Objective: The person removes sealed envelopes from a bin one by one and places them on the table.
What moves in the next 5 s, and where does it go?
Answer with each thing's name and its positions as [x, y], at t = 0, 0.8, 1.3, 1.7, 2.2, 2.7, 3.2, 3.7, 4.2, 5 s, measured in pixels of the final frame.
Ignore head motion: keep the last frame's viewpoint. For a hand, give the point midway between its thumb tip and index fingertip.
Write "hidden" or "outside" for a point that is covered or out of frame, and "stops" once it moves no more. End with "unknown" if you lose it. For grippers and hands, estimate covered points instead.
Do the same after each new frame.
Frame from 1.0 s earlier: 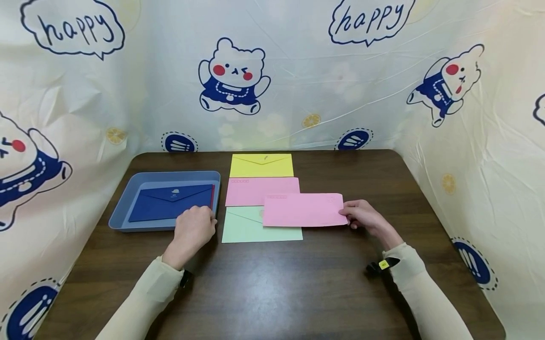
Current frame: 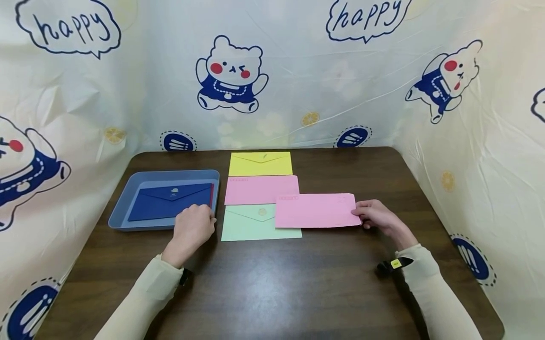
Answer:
pink envelope: [317, 211] [329, 214] [335, 215] [340, 216] [343, 217] stops
right hand: [344, 215] [356, 217] [362, 218] [366, 219] [369, 220] [372, 221] [371, 221] [371, 219] [374, 217] [340, 227]

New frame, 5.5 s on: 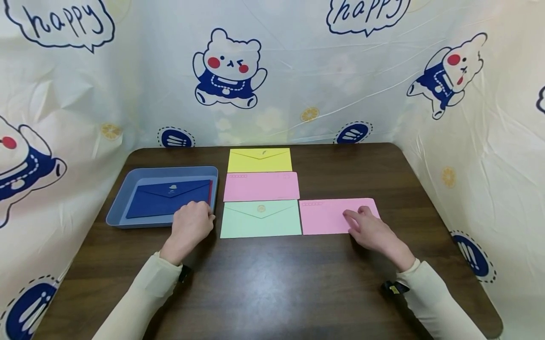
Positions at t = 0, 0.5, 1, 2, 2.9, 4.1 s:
left hand: [203, 220] [203, 220] [203, 220] [202, 222] [204, 221] [189, 209]
right hand: [338, 222] [337, 222] [336, 221] [337, 221] [328, 215] [285, 189]

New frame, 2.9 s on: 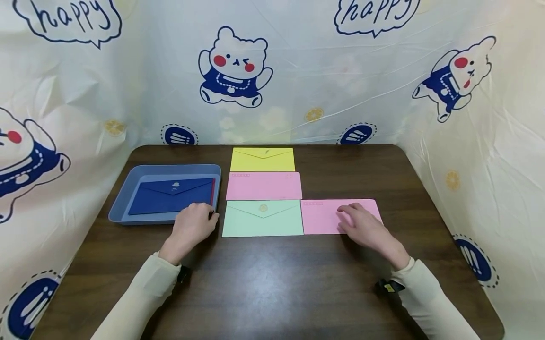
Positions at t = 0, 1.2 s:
left hand: [206, 219] [192, 207]
right hand: [330, 216] [288, 189]

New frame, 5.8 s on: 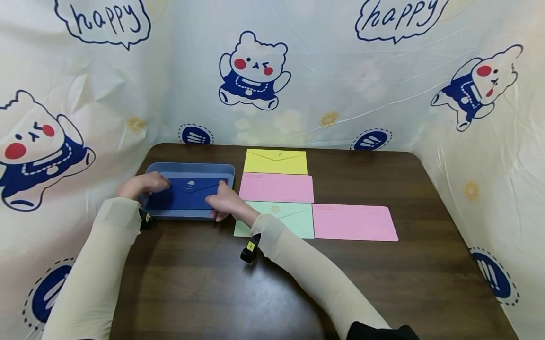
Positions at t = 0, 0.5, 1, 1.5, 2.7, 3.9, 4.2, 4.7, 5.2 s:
dark blue envelope: [187, 194] [189, 193] [188, 193] [187, 192] [192, 188] [197, 189] [199, 189] [204, 188] [207, 185]
right hand: [205, 190] [206, 189] [206, 189] [209, 185] [219, 180] [224, 188] [227, 188] [230, 187] [233, 185]

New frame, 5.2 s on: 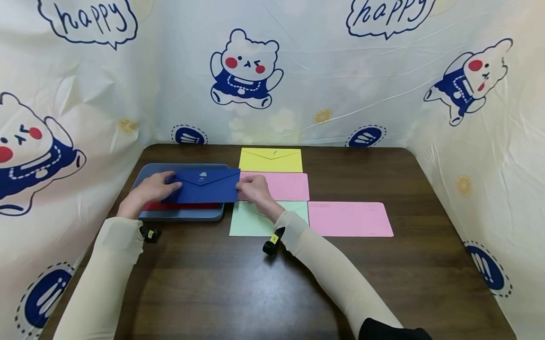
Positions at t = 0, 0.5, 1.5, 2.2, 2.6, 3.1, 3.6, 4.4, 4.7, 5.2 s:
dark blue envelope: [201, 186] [205, 186] [217, 187] [224, 187] [228, 188] [241, 187] [247, 188] [261, 191] [264, 192] [269, 193]
left hand: [166, 178] [189, 193] [214, 215] stops
right hand: [228, 185] [233, 184] [244, 185] [252, 186] [256, 187] [267, 187] [275, 188] [288, 192] [292, 192] [297, 192]

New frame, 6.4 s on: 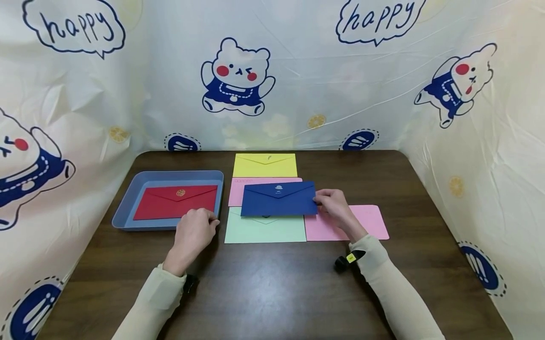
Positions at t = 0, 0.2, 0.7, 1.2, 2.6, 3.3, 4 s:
dark blue envelope: [279, 199] [283, 199] [289, 199] [295, 199] [315, 195] [323, 193] [332, 189]
right hand: [306, 197] [309, 197] [316, 197] [321, 196] [341, 193] [349, 191] [358, 188]

